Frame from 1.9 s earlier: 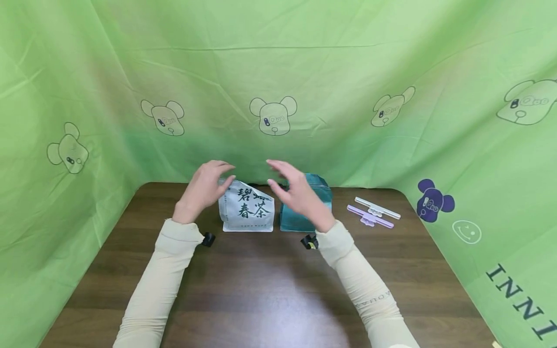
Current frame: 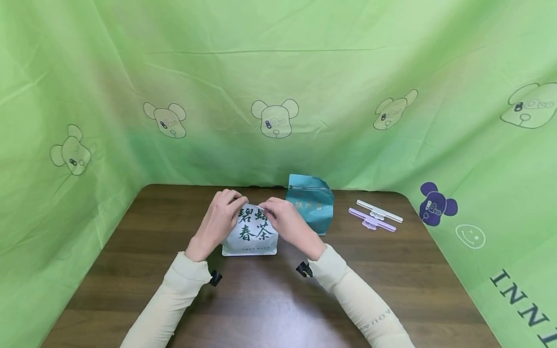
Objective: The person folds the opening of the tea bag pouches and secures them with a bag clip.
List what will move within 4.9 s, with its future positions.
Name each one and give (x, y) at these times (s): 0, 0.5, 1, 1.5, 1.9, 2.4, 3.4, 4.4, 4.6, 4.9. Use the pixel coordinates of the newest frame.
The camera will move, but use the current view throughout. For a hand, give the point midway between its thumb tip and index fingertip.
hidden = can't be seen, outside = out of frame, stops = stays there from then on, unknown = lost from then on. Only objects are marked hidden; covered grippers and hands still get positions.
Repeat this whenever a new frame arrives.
left hand: (260, 202) (272, 213) (277, 214) (280, 214) (280, 214) (277, 215) (273, 213) (260, 210) stops
right hand: (274, 210) (278, 218) (282, 219) (283, 218) (284, 217) (285, 217) (283, 217) (282, 218) stops

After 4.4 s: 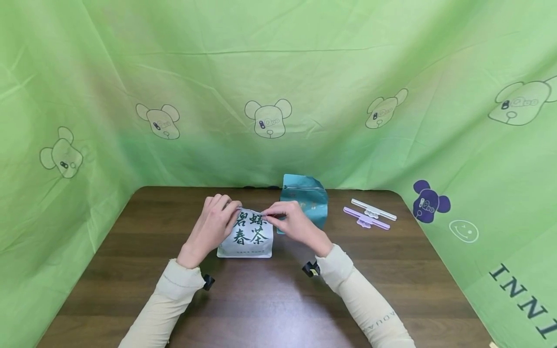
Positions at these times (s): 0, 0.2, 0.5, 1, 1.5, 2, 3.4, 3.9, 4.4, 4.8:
right hand: (277, 218) (276, 219) (276, 220) (275, 224) (271, 226) (267, 218) (265, 217) (265, 218) (269, 219) (270, 219)

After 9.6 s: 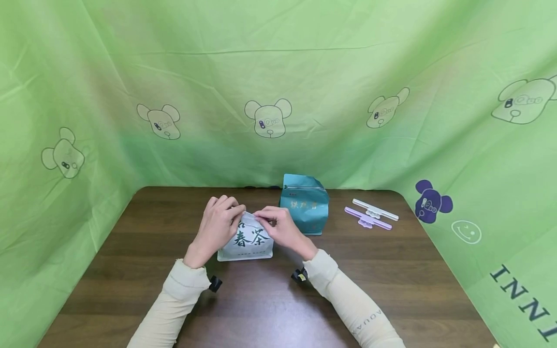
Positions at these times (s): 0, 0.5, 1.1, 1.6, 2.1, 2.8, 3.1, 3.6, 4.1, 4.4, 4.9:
right hand: (268, 218) (272, 219) (275, 221) (277, 222) (277, 223) (277, 223) (280, 224) (302, 233) (344, 238) (369, 223) (380, 222)

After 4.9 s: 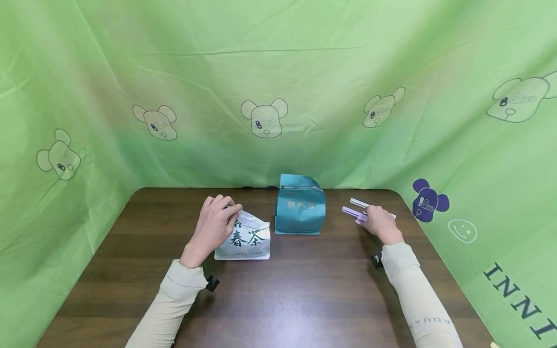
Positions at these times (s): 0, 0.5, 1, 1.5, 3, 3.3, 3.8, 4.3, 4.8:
purple bag clip: (362, 217) (361, 216) (360, 214) (360, 212) (349, 225) (346, 233) (327, 241) (299, 237) (280, 232)
right hand: (377, 221) (378, 224) (379, 223) (380, 217) (364, 224) (359, 233) (341, 240) (314, 236) (298, 229)

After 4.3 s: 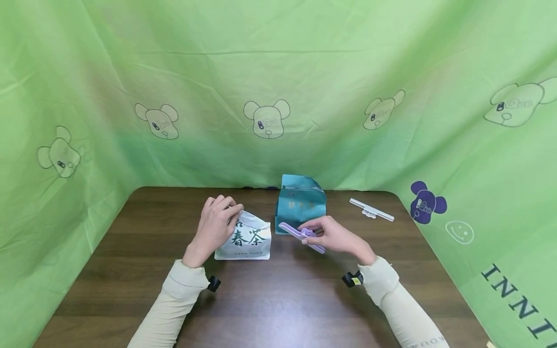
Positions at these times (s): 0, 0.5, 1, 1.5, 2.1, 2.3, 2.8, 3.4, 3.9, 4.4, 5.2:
purple bag clip: (302, 237) (284, 232) (278, 227) (276, 224) (274, 227) (271, 225) (263, 221) (260, 219) (259, 219) (258, 218) (251, 214)
left hand: (257, 210) (257, 211) (257, 210) (257, 210) (257, 210) (256, 211) (254, 209) (252, 204) stops
right hand: (315, 236) (299, 229) (294, 224) (293, 222) (289, 223) (284, 221) (277, 217) (274, 216) (273, 215) (272, 214) (265, 211)

